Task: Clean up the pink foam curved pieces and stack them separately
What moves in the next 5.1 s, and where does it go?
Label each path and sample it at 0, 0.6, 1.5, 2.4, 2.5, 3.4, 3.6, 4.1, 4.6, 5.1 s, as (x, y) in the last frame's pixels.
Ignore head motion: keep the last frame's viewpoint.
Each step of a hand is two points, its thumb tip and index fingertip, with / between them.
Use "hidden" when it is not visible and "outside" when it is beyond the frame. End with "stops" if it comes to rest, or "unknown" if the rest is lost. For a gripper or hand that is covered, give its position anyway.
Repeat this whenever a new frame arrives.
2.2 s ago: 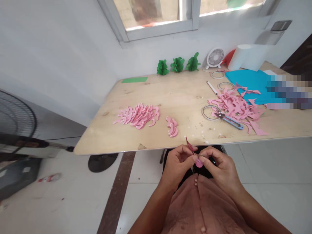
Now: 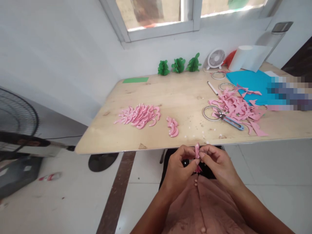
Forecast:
pink wavy foam piece: (197, 156) (195, 158) (195, 157) (194, 162) (194, 162) (198, 158) (198, 158) (196, 158) (197, 157) (198, 154)
left hand: (200, 160)/(198, 159) (197, 156)/(194, 152) (194, 154)/(195, 154) (197, 157)/(197, 156) (197, 157)/(197, 156) (194, 157)/(195, 153) (194, 159)/(198, 156) (196, 160)/(198, 156) (199, 161)/(201, 159) (198, 159)/(200, 155)
right hand: (198, 153)/(197, 158) (198, 154)/(196, 160) (200, 157)/(200, 164) (197, 161)/(197, 170) (196, 161)/(197, 170) (201, 156)/(199, 162) (202, 155)/(198, 161) (200, 154)/(198, 156) (201, 151)/(199, 153) (204, 146)/(203, 149)

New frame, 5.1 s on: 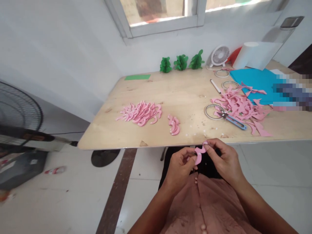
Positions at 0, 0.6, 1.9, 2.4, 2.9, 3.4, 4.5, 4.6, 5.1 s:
pink wavy foam piece: (199, 153) (206, 141) (207, 130) (200, 129) (198, 124) (198, 129) (200, 131) stops
left hand: (199, 158)/(201, 154) (205, 148)/(205, 149) (207, 133)/(206, 136) (198, 139)/(196, 132) (207, 153)/(202, 133) (204, 157)/(204, 137) (199, 147)/(204, 138) (199, 147)/(204, 138) (198, 152)/(201, 135)
right hand: (205, 145)/(204, 148) (212, 134)/(209, 136) (215, 124)/(212, 127) (203, 122)/(200, 121) (206, 127)/(200, 121) (205, 134)/(196, 128) (207, 136)/(199, 129) stops

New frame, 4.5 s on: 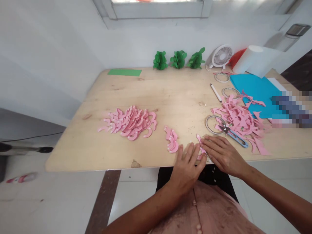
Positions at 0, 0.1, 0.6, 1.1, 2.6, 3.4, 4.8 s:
pink wavy foam piece: (201, 148) (201, 148) (204, 149) (206, 151) (205, 152) (206, 153) (205, 147)
left hand: (200, 165)/(205, 156) (200, 166)/(205, 156) (199, 171)/(203, 152) (199, 171)/(203, 153) (193, 172)/(202, 160) (196, 173)/(201, 159) (170, 148)/(171, 148)
right hand: (209, 154)/(200, 146) (209, 154)/(200, 147) (209, 155)/(200, 147) (209, 153)/(201, 144) (207, 156)/(199, 145) (211, 155)/(202, 145) (215, 142)/(211, 136)

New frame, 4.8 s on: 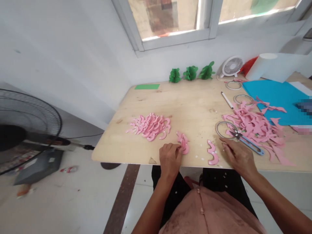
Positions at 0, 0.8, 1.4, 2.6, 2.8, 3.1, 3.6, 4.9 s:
pink wavy foam piece: (182, 143) (168, 139) (199, 151) (206, 157) (211, 159) (218, 158) (215, 154) (213, 153)
left hand: (181, 149)/(181, 149) (163, 144)/(166, 143) (192, 157)/(189, 158) (203, 161)/(198, 161) (207, 165)/(205, 164) (204, 164)/(207, 163) (205, 169)/(212, 166) (207, 172)/(213, 166)
right hand: (224, 146)/(220, 140) (222, 146)/(218, 140) (206, 150)/(202, 148) (215, 152)/(210, 146) (210, 161)/(210, 147) (219, 156)/(217, 146) (215, 152)/(211, 143) (213, 150)/(209, 143)

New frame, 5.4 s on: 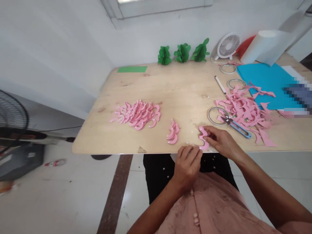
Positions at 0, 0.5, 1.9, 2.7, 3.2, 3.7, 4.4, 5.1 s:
left hand: (198, 159)/(204, 153) (198, 159)/(204, 152) (200, 149)/(203, 145) (201, 150)/(203, 145) (201, 150)/(204, 145) (202, 150)/(203, 146) (202, 152)/(203, 147) (203, 152)/(204, 145)
right hand: (204, 137)/(200, 130) (204, 137)/(200, 130) (207, 137)/(203, 127) (207, 142)/(203, 134) (206, 142)/(202, 136) (205, 141)/(201, 136) stops

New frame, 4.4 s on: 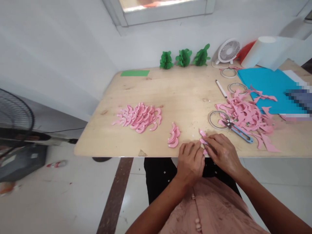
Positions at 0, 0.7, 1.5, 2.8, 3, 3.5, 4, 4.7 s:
right hand: (206, 145)/(201, 140) (207, 143)/(202, 138) (206, 139)/(201, 133) (206, 138)/(202, 134) (206, 138)/(201, 134) stops

